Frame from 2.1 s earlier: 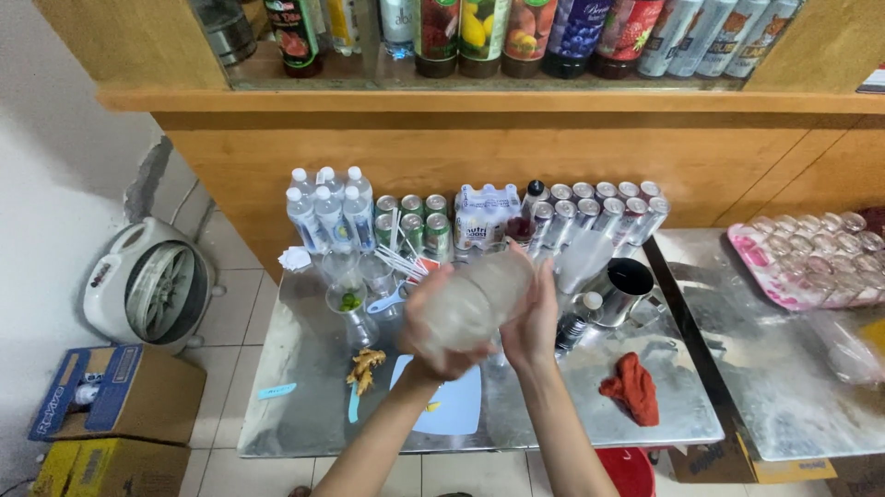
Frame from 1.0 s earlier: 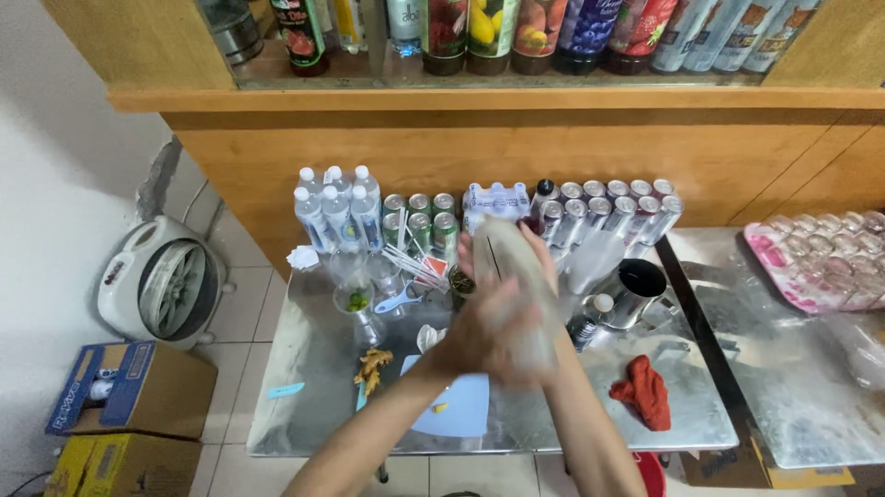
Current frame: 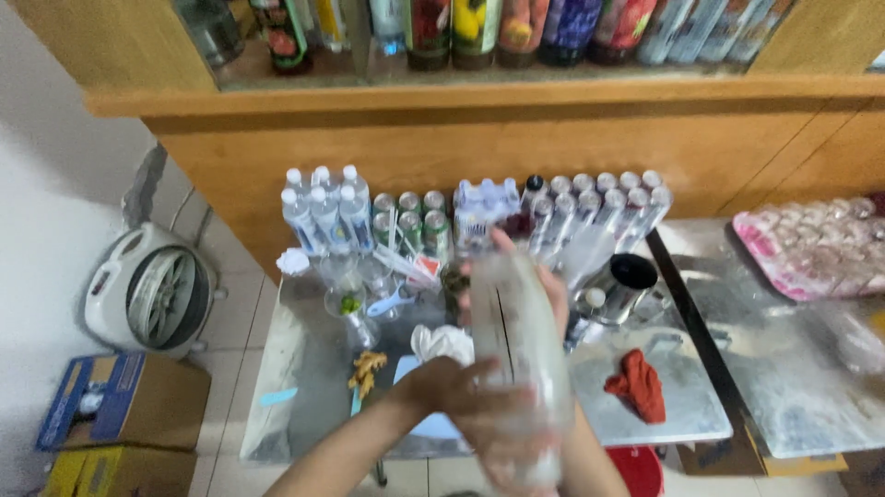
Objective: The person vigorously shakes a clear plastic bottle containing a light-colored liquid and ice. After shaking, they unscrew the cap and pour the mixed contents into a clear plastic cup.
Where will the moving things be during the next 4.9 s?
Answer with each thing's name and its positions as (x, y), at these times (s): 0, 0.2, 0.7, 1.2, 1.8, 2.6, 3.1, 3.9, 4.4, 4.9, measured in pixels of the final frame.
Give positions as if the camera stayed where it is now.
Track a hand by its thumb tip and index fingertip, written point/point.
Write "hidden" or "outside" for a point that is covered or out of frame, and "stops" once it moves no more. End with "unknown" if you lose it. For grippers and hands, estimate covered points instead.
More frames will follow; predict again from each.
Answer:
clear plastic shaker body: (514, 324) (500, 278) (515, 337) (494, 290) (492, 302) (500, 319) (499, 307) (468, 325) (488, 328) (490, 335)
clear shaker strainer lid: (527, 421) (507, 343) (524, 431) (506, 330) (486, 330) (502, 390) (511, 367) (445, 287) (483, 305) (483, 314)
small clear shaker cap: (532, 467) (511, 376) (529, 475) (513, 353) (486, 344) (500, 429) (516, 394) (432, 268) (481, 289) (480, 301)
left hand: (516, 461)/(524, 480) (509, 391)/(515, 422) (501, 430)/(507, 411) (512, 352)/(510, 305) (509, 397)/(517, 346) (498, 396)/(495, 346) (524, 356)/(497, 348) (467, 307)/(424, 250) (499, 336)/(483, 267) (507, 319)/(501, 296)
right hand: (542, 255)/(500, 221) (532, 234)/(478, 218) (538, 271)/(495, 239) (512, 262)/(479, 265) (508, 262)/(489, 264) (520, 274)/(496, 254) (504, 257)/(483, 251) (493, 338)/(493, 295) (459, 356)/(488, 288) (463, 354)/(482, 297)

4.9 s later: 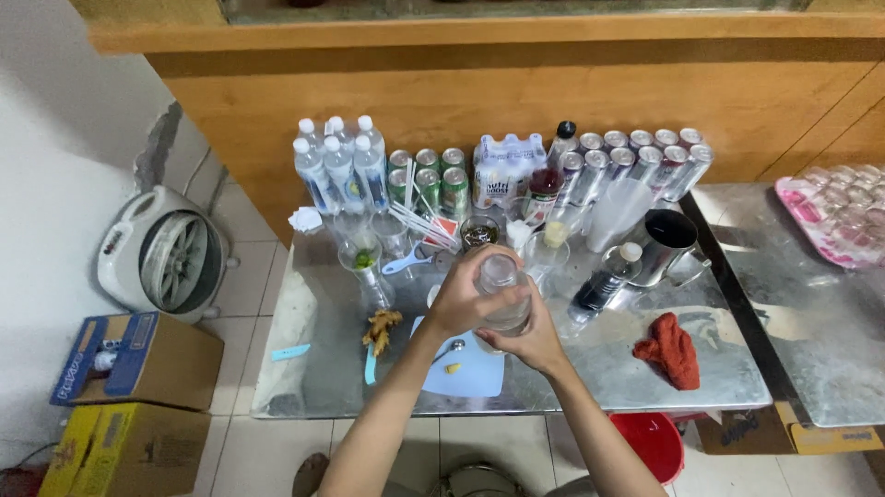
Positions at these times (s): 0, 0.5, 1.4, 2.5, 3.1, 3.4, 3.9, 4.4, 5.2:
clear plastic shaker body: (507, 309) (504, 308) (509, 317) (544, 337) (539, 339) stops
clear shaker strainer lid: (501, 287) (497, 287) (500, 299) (546, 319) (542, 321) (536, 325) (537, 323) (534, 319) (529, 318)
small clear shaker cap: (498, 272) (492, 272) (488, 285) (419, 315) (425, 330) (428, 338) stops
left hand: (528, 291)/(521, 267) (527, 283)/(515, 279) (519, 275)/(508, 276) (444, 316)/(427, 296) (498, 346)/(483, 293) (547, 367)/(553, 299) (561, 338)/(558, 321) (554, 325)/(552, 317) (546, 315)/(544, 312)
right hand: (478, 329)/(499, 269) (469, 329)/(497, 274) (476, 328)/(509, 271) (514, 349)/(557, 305) (511, 355)/(551, 311) (504, 359)/(541, 310) (502, 355)/(535, 309) (496, 354)/(537, 307) (491, 356)/(532, 307)

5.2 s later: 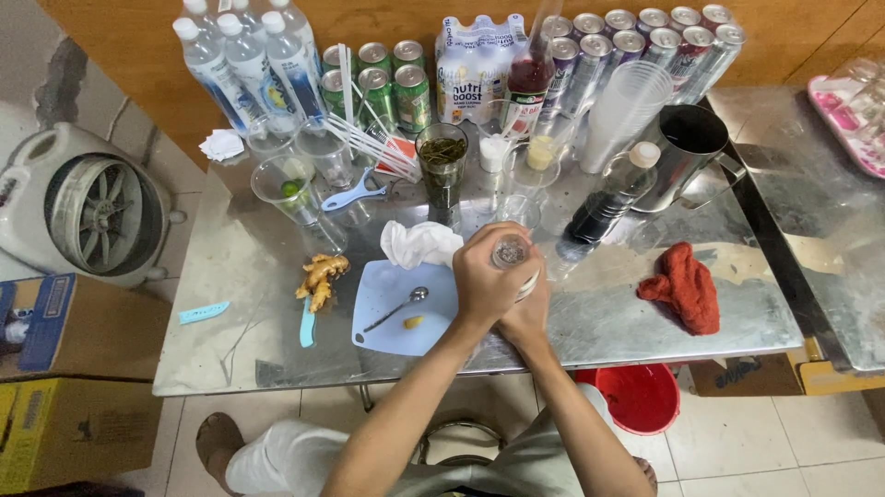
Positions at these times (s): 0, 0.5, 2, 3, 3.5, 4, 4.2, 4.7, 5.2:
clear plastic shaker body: (520, 286) (521, 281) (517, 286) (524, 273) (503, 278) (510, 283) (512, 278) (508, 268) (503, 269)
clear shaker strainer lid: (509, 254) (506, 254) (515, 253) (520, 246) (515, 249) (517, 249) (517, 244) (463, 236) (365, 262)
left hand: (531, 249)/(527, 246) (526, 249)/(518, 240) (542, 256)/(538, 250) (535, 236)/(531, 235) (539, 279)/(546, 257) (544, 263)/(543, 249) (540, 246)/(537, 234) (477, 213)/(475, 207) (379, 233)/(371, 233)
right hand: (464, 304)/(514, 245) (461, 310)/(510, 248) (465, 294)/(514, 239) (466, 293)/(519, 231) (474, 292)/(517, 233) (466, 289)/(519, 231) (465, 287)/(524, 235) stops

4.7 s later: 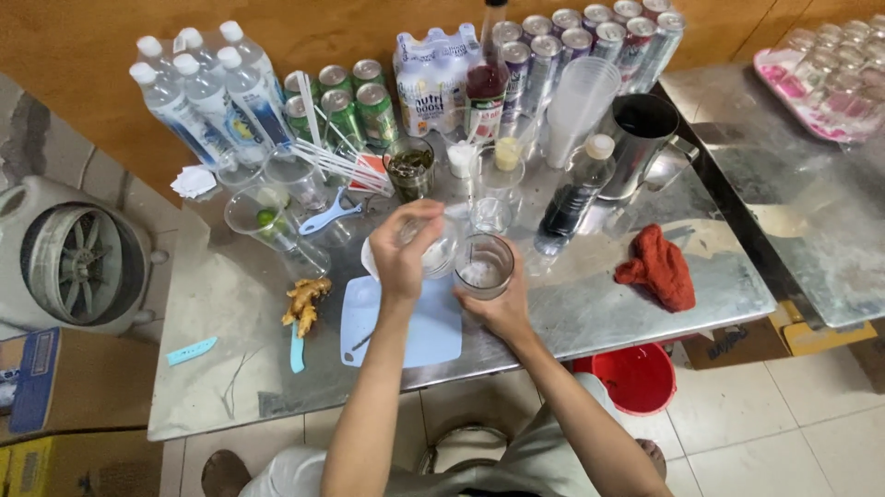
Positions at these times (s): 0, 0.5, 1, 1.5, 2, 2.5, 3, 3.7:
clear plastic shaker body: (484, 268) (480, 269) (472, 275) (474, 274) (466, 272) (436, 285) stops
clear shaker strainer lid: (426, 244) (340, 280) (325, 254) (331, 271) stops
left hand: (443, 219)/(440, 212) (350, 250)/(343, 250) (336, 245)/(302, 230) (328, 259)/(307, 242) (433, 306)/(405, 259) (455, 316)/(412, 259) (459, 312)/(410, 264) (457, 311)/(407, 269)
right hand: (448, 293)/(499, 231) (447, 298)/(496, 236) (441, 300)/(487, 235) (442, 300)/(489, 236) (437, 306)/(483, 235) (450, 309)/(463, 227) (562, 109)/(577, 99) (584, 100)/(590, 95)

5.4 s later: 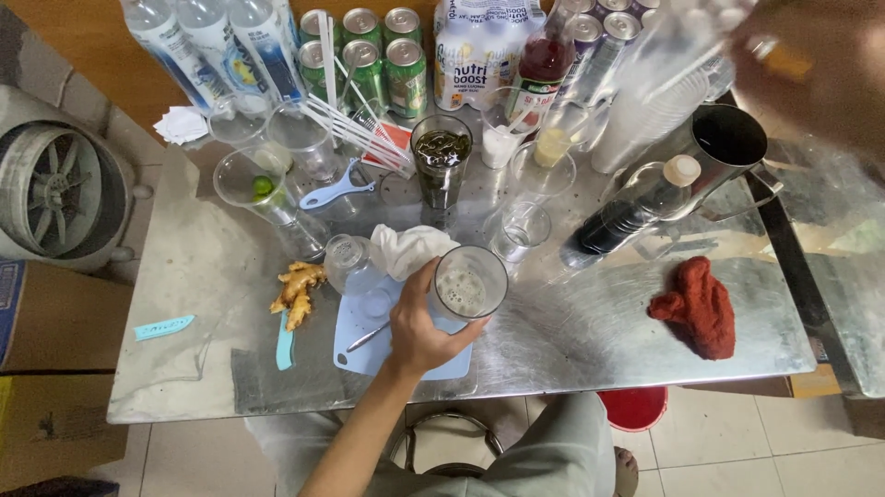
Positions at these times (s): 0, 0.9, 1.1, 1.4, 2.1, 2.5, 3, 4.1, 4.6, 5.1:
clear plastic shaker body: (467, 287) (458, 270) (457, 270) (455, 268) (446, 237) (445, 235) (443, 238) (444, 237) (448, 237) (453, 235)
clear plastic cup: (664, 58) (562, 260) (537, 271) (516, 274) (511, 266) (502, 260) (495, 263) stops
left hand: (484, 315)/(433, 263) (480, 303)/(422, 252) (481, 303)/(422, 251) (481, 301)/(421, 249) (458, 278)/(415, 207) (428, 276)/(432, 191) (415, 275)/(439, 201) (411, 270)/(447, 200) (413, 266)/(454, 197) (415, 265)/(460, 197)
right hand: (720, 75)/(723, 59) (587, 307)/(589, 301) (563, 311)/(566, 311) (547, 311)/(540, 294) (479, 286)/(528, 230) (468, 281)/(513, 225) (467, 284)/(507, 230) stops

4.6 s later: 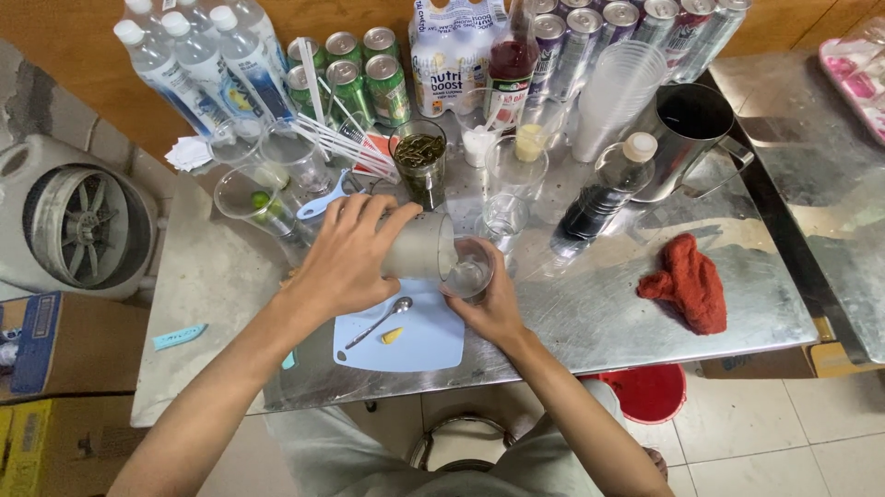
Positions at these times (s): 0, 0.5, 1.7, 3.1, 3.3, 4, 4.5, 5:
clear plastic shaker body: (415, 247) (419, 245) (442, 244) (443, 242) (433, 235) (448, 224) (424, 215) (327, 180)
left hand: (385, 276)/(417, 209) (386, 275)/(422, 208) (389, 245)/(463, 206) (391, 242)/(464, 211) (387, 247)/(456, 209) (414, 231)/(505, 234) (395, 246)/(439, 174) (359, 227)/(302, 149)
right hand: (440, 291)/(471, 235) (440, 291)/(471, 235) (441, 293)/(476, 238) (447, 289)/(483, 235) (448, 287)/(484, 232) (452, 287)/(487, 237) (450, 281)/(489, 229) (450, 278)/(490, 225)

